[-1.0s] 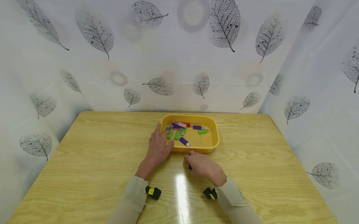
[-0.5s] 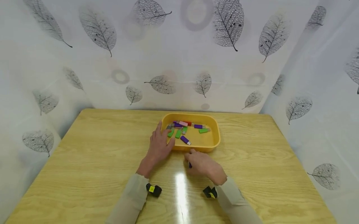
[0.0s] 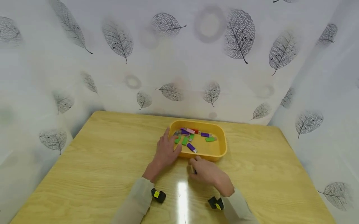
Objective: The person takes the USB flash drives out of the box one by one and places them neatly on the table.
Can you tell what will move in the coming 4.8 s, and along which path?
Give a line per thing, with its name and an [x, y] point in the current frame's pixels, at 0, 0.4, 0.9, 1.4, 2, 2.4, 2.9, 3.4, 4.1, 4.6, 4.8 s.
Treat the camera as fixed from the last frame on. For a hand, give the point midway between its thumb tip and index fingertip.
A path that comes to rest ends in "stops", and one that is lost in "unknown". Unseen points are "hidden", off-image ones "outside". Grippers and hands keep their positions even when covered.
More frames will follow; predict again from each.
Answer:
right hand: [189, 171] [189, 169] [189, 163] [197, 151] stops

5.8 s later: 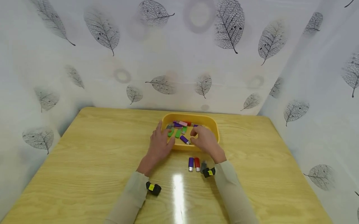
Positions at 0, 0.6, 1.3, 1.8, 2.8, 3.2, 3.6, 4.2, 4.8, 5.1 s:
right hand: [191, 139] [185, 136] [182, 141] [180, 140] [182, 141] [183, 141] [180, 141] [183, 141] [186, 138] [182, 141]

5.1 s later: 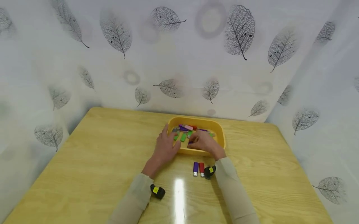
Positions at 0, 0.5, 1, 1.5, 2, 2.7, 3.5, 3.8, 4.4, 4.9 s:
purple USB flash drive: [191, 143] [192, 142] [191, 143] [192, 142] [192, 142] [192, 141] [192, 142] [192, 142] [192, 142] [196, 137]
right hand: [187, 145] [188, 144] [188, 143] [189, 143] [189, 143] [188, 143] [189, 144] [189, 144] [189, 142] [193, 138]

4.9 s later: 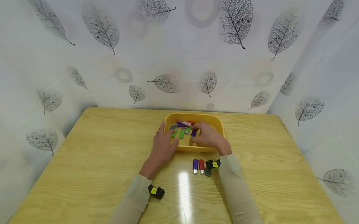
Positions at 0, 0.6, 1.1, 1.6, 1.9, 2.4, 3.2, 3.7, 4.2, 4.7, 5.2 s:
purple USB flash drive: [194, 134] [194, 139] [194, 143] [191, 146] [190, 149] [188, 149] [183, 159] [179, 165] [178, 166] stops
right hand: [191, 135] [191, 142] [190, 146] [188, 148] [186, 151] [184, 150] [180, 164] [179, 167] [176, 167] stops

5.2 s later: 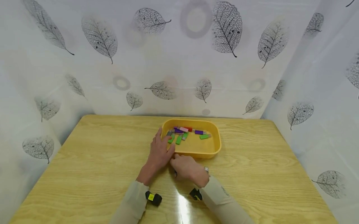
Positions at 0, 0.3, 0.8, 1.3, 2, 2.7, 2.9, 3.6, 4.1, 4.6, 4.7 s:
right hand: [173, 170] [173, 168] [181, 152] [188, 141] [188, 145] stops

